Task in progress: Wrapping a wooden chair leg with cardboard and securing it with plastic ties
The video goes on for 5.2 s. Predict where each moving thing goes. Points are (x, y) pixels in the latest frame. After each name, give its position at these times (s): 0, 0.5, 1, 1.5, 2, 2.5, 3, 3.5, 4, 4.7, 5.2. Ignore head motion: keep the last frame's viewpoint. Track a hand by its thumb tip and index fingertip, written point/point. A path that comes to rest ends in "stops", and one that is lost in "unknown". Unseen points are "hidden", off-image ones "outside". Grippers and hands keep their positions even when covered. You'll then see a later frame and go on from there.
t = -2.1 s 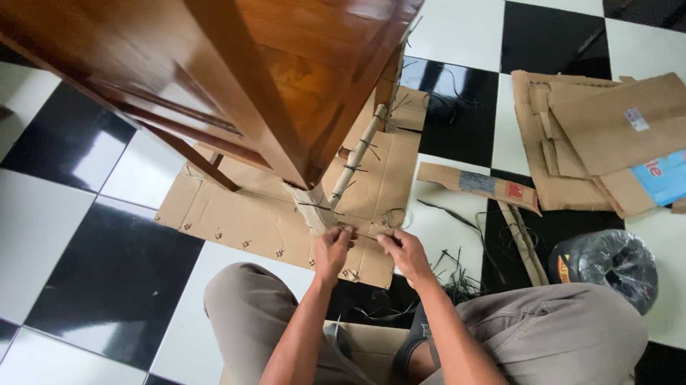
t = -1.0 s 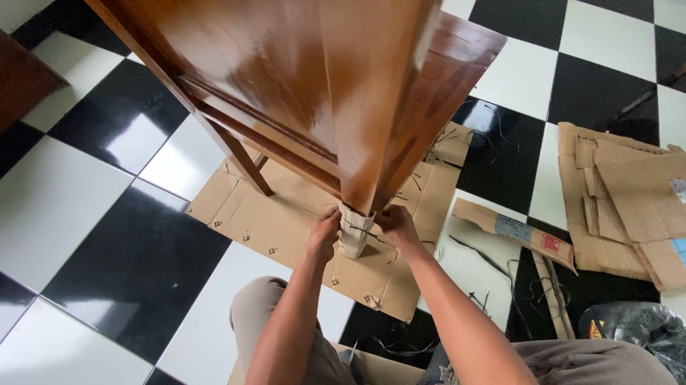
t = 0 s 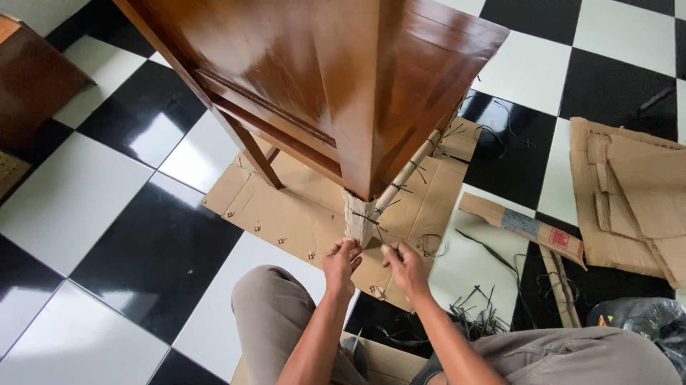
thin black plastic tie: (370, 244) (365, 256) (363, 251) (360, 248) (360, 246) (357, 243) (359, 241) (359, 241) (361, 241) (363, 230) (364, 228)
left hand: (355, 243)/(352, 241) (371, 250)/(367, 250) (370, 254)/(368, 254) (367, 262)/(368, 257) (363, 253)/(364, 253) (358, 241)/(359, 243) (353, 238)/(357, 239) (356, 243)/(357, 242) (363, 247)/(361, 246) (349, 235)/(351, 237) (346, 232)/(345, 235)
right hand: (384, 248)/(383, 256) (372, 268)/(367, 273) (372, 247)/(371, 246) (363, 243)/(360, 241) (370, 249)/(361, 245) (364, 246)/(365, 243) (364, 245)/(365, 245) (365, 245)/(361, 242) (371, 246)/(366, 242) (383, 233)/(383, 231) (383, 232)/(384, 231)

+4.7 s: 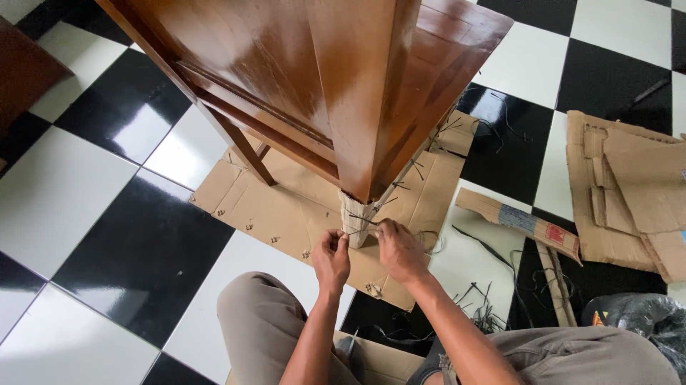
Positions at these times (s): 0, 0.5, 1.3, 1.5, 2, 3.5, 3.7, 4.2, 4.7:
right hand: (380, 235)/(380, 233) (380, 234)/(381, 232) (376, 249)/(368, 247) (373, 247)/(367, 239) (363, 244)/(356, 235) (357, 243)/(362, 241) (359, 244)/(365, 243) (360, 244)/(356, 240) (360, 243)/(358, 241)

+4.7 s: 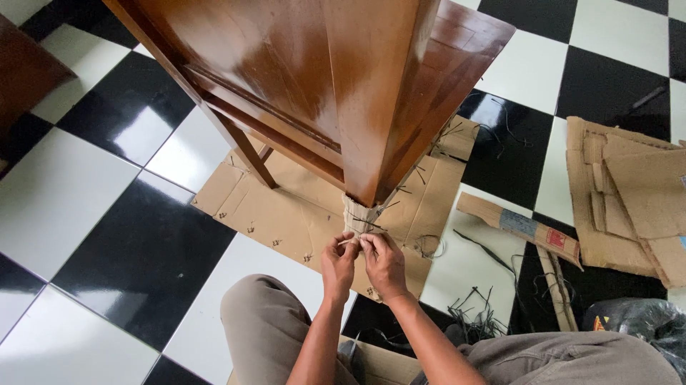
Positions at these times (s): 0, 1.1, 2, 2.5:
left hand: (355, 241)/(354, 236) (349, 237)/(352, 234) (338, 236)/(352, 242) (396, 263)/(390, 269)
right hand: (363, 241)/(361, 240) (376, 245)/(379, 246) (375, 274)/(378, 274) (425, 279)/(425, 276)

